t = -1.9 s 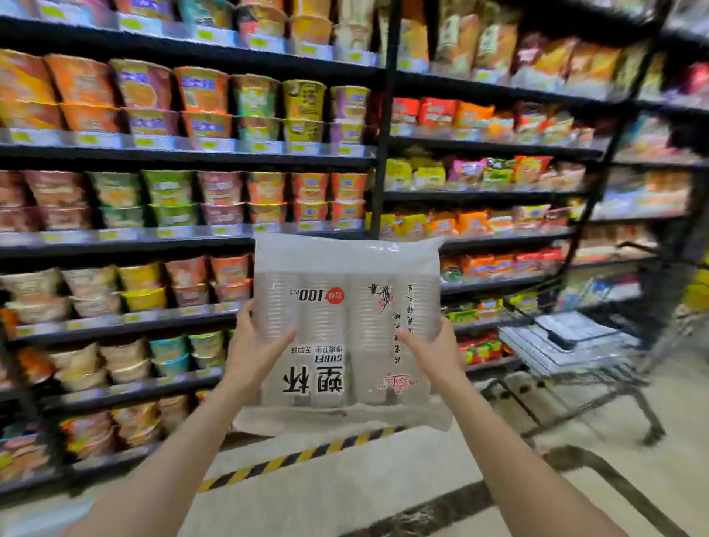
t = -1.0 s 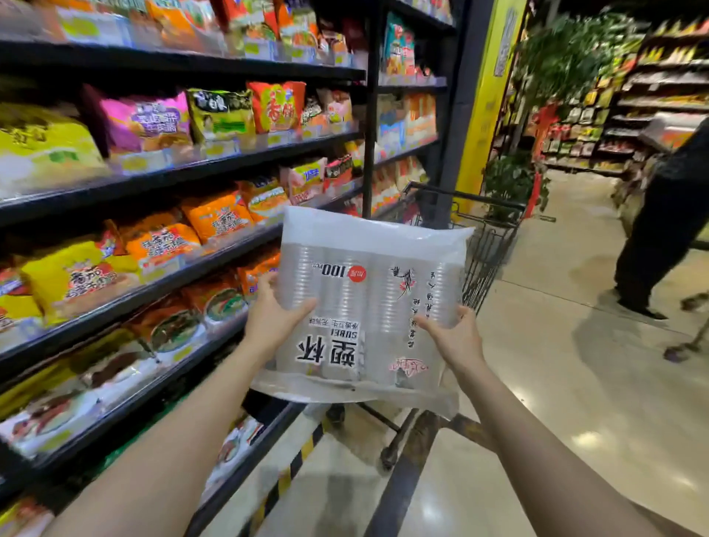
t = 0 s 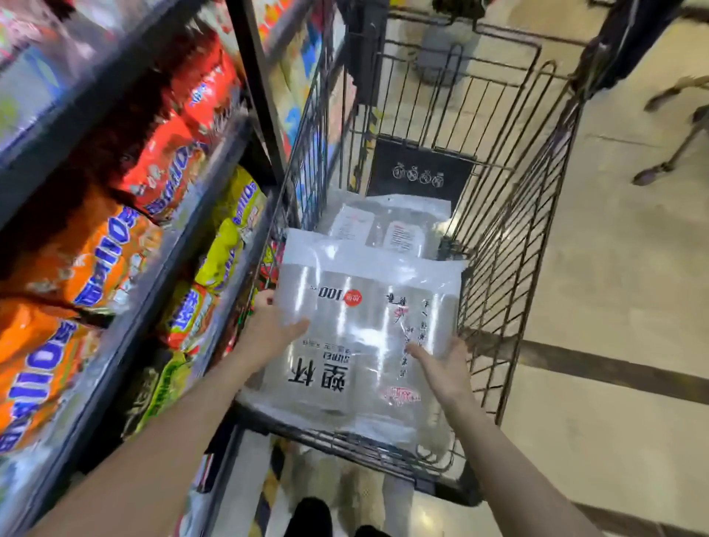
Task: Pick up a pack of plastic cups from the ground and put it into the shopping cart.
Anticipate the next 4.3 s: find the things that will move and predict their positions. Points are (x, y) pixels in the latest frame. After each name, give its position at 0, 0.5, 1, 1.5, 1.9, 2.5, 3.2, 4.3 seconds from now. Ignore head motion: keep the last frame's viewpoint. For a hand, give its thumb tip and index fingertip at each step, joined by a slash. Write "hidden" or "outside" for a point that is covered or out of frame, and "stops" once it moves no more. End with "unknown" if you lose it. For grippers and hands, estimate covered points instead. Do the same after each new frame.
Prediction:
clear pack of plastic cups: (363, 338) (353, 355) (352, 346) (361, 357) (361, 357) hidden hidden hidden
left hand: (307, 321)/(286, 302) (310, 340)/(286, 317) (316, 324)/(297, 288) (286, 236)/(271, 191) outside unknown
right hand: (405, 341)/(449, 333) (391, 365)/(433, 368) (394, 345)/(436, 330) (413, 254)/(448, 205) (296, 309)/(279, 182) unknown

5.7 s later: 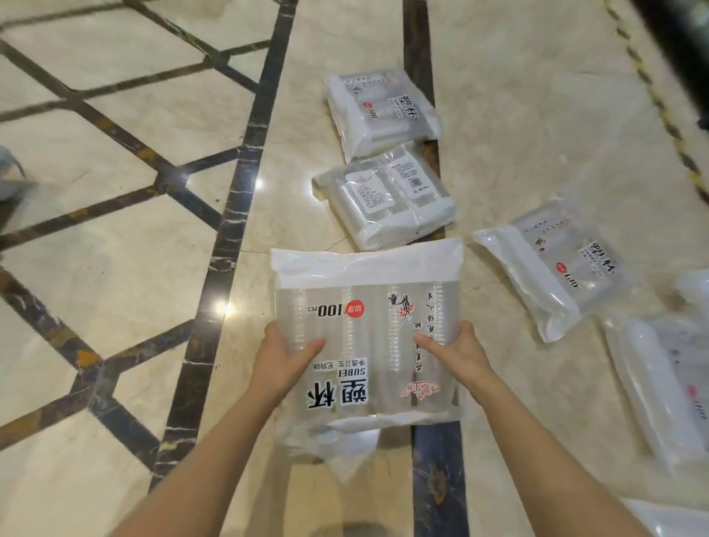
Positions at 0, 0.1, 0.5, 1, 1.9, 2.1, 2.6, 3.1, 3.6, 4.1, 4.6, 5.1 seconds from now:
clear pack of plastic cups: (368, 338) (390, 306) hidden hidden hidden hidden hidden hidden hidden hidden hidden hidden
left hand: (323, 338)/(287, 320) (334, 308)/(290, 268) unknown
right hand: (413, 337)/(443, 327) (444, 305)/(481, 298) unknown

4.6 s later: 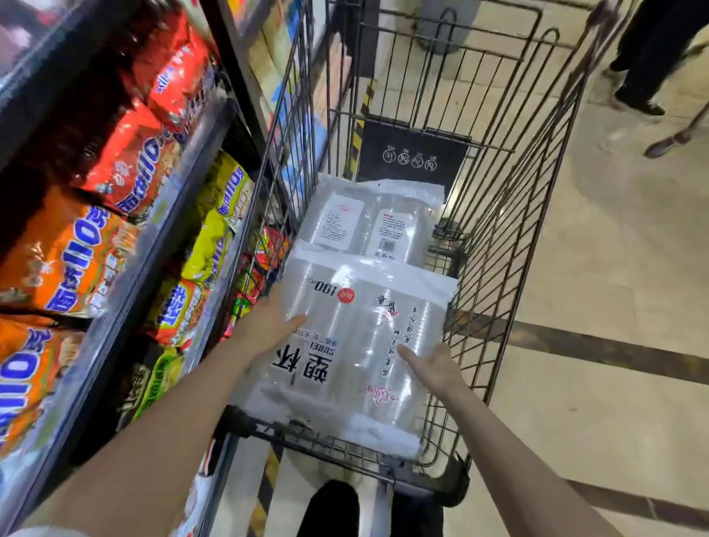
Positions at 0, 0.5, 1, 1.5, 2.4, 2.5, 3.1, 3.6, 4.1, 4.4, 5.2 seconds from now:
clear pack of plastic cups: (352, 345) (348, 362) stops
left hand: (308, 314)/(285, 287) (262, 273)/(244, 237) outside unknown
right hand: (388, 337)/(427, 344) (398, 286)/(412, 236) (232, 476)/(183, 385) unknown

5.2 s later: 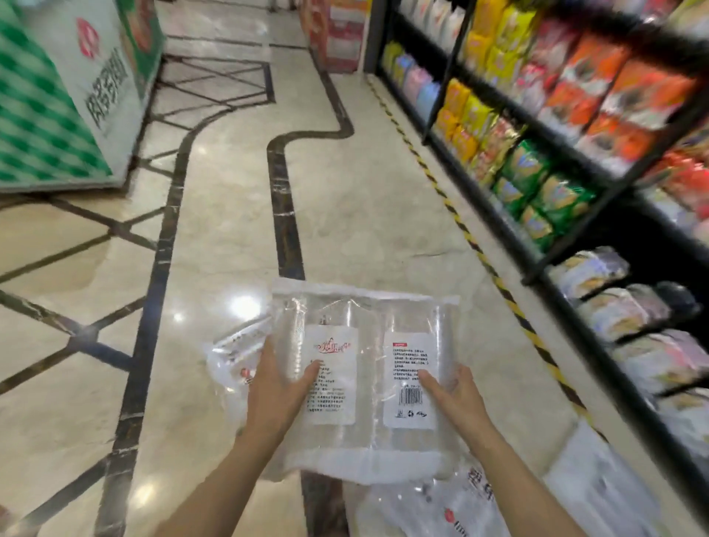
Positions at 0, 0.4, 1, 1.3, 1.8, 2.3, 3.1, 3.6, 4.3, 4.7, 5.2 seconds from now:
clear pack of plastic cups: (363, 382) outside hidden hidden hidden hidden hidden hidden hidden hidden hidden

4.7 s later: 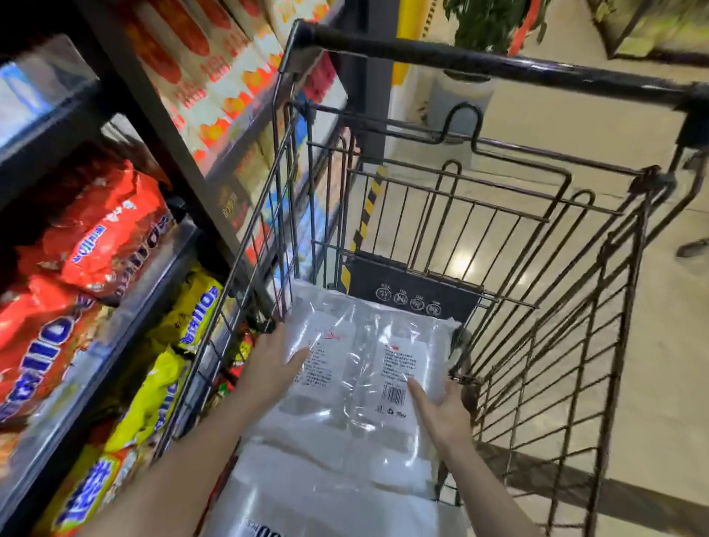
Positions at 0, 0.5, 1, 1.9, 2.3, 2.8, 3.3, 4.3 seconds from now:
clear pack of plastic cups: (357, 382) (356, 384) (375, 371) stops
left hand: (306, 349)/(288, 317) (307, 337)/(284, 303) (184, 369)/(154, 310) unknown
right hand: (408, 378)/(441, 377) (407, 368)/(446, 355) (396, 320)/(407, 245) unknown

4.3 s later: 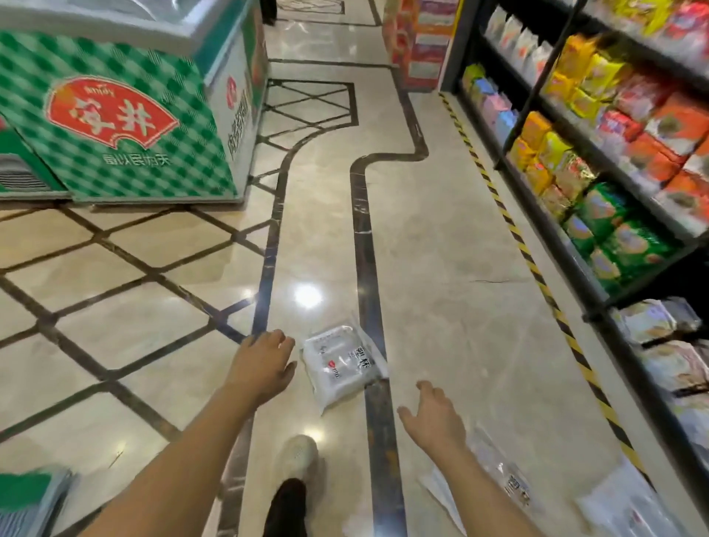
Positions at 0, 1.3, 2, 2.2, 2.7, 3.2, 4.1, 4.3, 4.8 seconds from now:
clear pack of plastic cups: (341, 362) (343, 360) (387, 273) (401, 236) outside hidden hidden hidden hidden
left hand: (294, 363)/(288, 347) (337, 338)/(325, 324) (365, 246)/(344, 232) (364, 203)/(340, 186) (391, 407)/(362, 261) unknown
right hand: (399, 400)/(417, 386) (349, 370)/(360, 383) (418, 276)/(452, 285) (450, 246)/(496, 254) outside unknown

